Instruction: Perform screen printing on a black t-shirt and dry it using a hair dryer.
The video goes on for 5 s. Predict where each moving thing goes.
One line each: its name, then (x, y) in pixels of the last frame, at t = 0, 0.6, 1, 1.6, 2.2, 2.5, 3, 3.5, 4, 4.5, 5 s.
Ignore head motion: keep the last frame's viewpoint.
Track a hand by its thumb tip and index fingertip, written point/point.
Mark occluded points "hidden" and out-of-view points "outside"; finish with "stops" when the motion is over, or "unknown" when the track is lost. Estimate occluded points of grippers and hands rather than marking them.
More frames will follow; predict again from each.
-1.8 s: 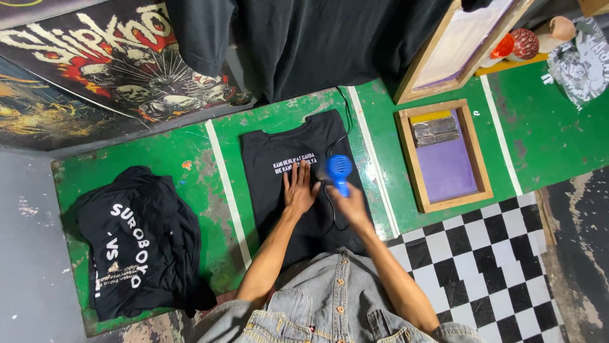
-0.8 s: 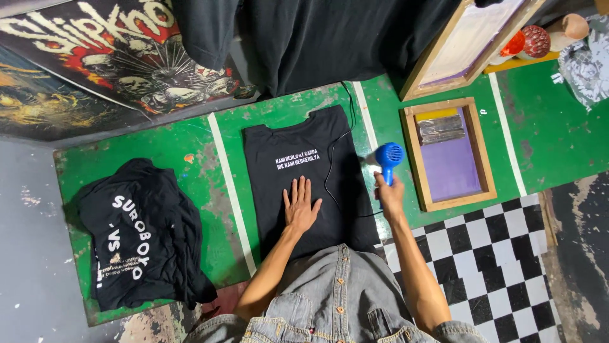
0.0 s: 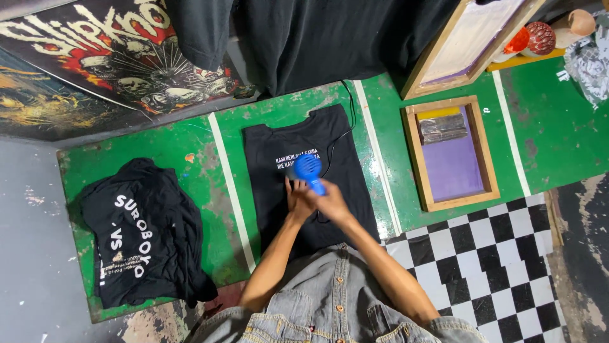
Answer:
blue hair dryer: (308, 170) (366, 156) (260, 191) (405, 154) (242, 206) (346, 161) (329, 177) (301, 146) (338, 191) (297, 153) (356, 204)
left hand: (321, 185)/(309, 166) (327, 192)/(313, 173) (325, 170)/(310, 152) (334, 199)/(318, 180) (326, 171)/(310, 153) (304, 176)/(287, 159) (320, 175)/(305, 158) (310, 175)/(308, 163) (305, 173)/(286, 157) (319, 177)/(308, 156) (296, 182)/(281, 167)
right hand: (305, 191)/(306, 189) (356, 172)/(359, 177) (263, 208)/(272, 210) (389, 166)/(391, 175) (251, 226)/(256, 221) (335, 178)/(339, 184) (319, 192)/(324, 197) (293, 163)/(298, 170) (328, 206)/(333, 213) (291, 171)/(301, 160) (344, 220)/(349, 226)

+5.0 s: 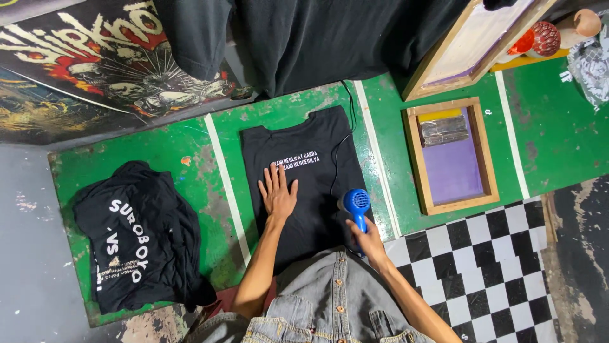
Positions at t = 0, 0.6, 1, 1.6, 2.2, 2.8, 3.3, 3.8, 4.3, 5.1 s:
blue hair dryer: (357, 205) (277, 157) (347, 186) (307, 173) (354, 203) (301, 131) (326, 189) (301, 163) (313, 177) (322, 139)
left hand: (297, 181)/(281, 165) (330, 174)/(317, 155) (297, 180)/(283, 162) (312, 182)/(301, 162) (283, 183)/(266, 166) (316, 174)/(309, 159) (291, 185)/(279, 166) (310, 194)/(305, 175) (307, 181)/(295, 159) (320, 174)/(313, 155)
right hand: (344, 220)/(349, 226) (317, 179)/(308, 160) (336, 203)/(341, 209) (299, 192)/(304, 195) (342, 221)/(347, 229) (298, 163)/(303, 169) (316, 204)/(323, 212) (295, 183)/(299, 179) (307, 199)/(310, 196) (310, 154)/(316, 162)

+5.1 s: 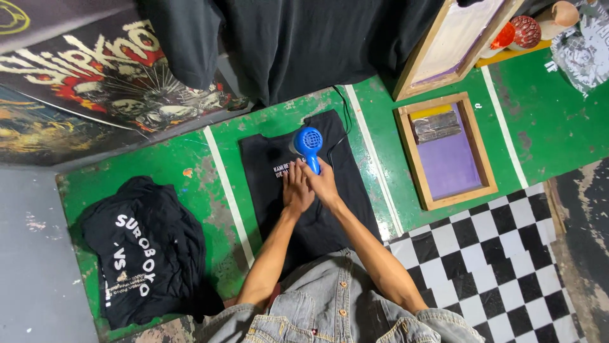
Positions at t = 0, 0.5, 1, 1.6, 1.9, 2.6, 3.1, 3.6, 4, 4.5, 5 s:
blue hair dryer: (308, 145) (348, 194) (328, 195) (287, 191) (370, 188) (289, 161) (346, 206) (298, 142) (314, 161) (331, 195) (295, 189)
left hand: (312, 181)/(303, 162) (292, 194)/(278, 175) (299, 191)/(284, 172) (309, 184)/(304, 165) (288, 193)/(278, 176) (296, 175)/(287, 161) (295, 204)/(283, 185) (305, 192)/(292, 172) (307, 198)/(293, 180) (310, 179)/(298, 162) (304, 181)/(298, 162)
right hand: (298, 160)/(304, 168) (337, 212)/(343, 221) (320, 214)/(326, 219) (286, 211)/(291, 212) (359, 204)/(363, 211) (286, 184)/(290, 188) (339, 224)/(343, 230) (290, 162)/(295, 170) (303, 180)/(310, 189) (321, 214)/(325, 221) (289, 209)/(294, 211)

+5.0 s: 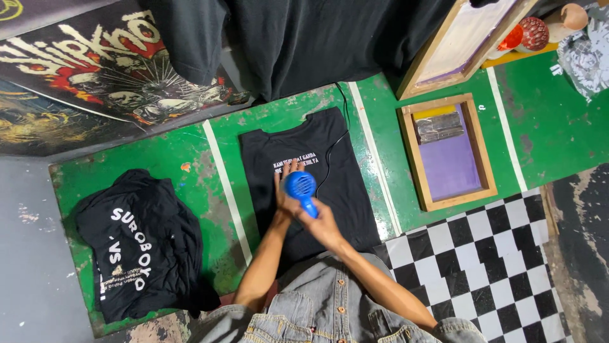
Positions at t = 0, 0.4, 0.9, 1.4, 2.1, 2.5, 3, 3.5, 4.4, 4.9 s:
blue hair dryer: (301, 189) (374, 178) (293, 176) (360, 184) (317, 159) (369, 194) (325, 151) (334, 173) (304, 143) (352, 199)
left hand: (309, 180)/(303, 161) (290, 185)/(277, 168) (309, 199)/(307, 191) (290, 185)/(277, 166) (312, 184)/(309, 167) (285, 189)/(277, 172) (305, 168)/(296, 150) (313, 195)/(303, 175) (315, 189)/(312, 171) (295, 187)/(280, 171)
right hand: (294, 209)/(298, 211) (359, 193)/(362, 202) (287, 195)/(291, 203) (349, 201)/(352, 210) (308, 175)/(312, 179) (356, 210)/(361, 218) (315, 169)/(321, 175) (324, 190)/(329, 200) (300, 170)/(306, 177) (339, 214)/(343, 221)

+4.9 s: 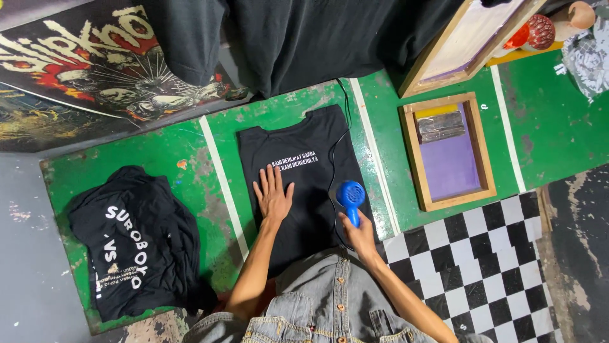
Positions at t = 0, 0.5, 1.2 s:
blue hair dryer: (351, 198) (297, 144) (351, 199)
left hand: (293, 184)/(278, 167) (311, 171)/(306, 160) (293, 183)/(277, 167)
right hand: (337, 213)/(342, 220) (304, 174)/(309, 181) (337, 215)/(343, 219)

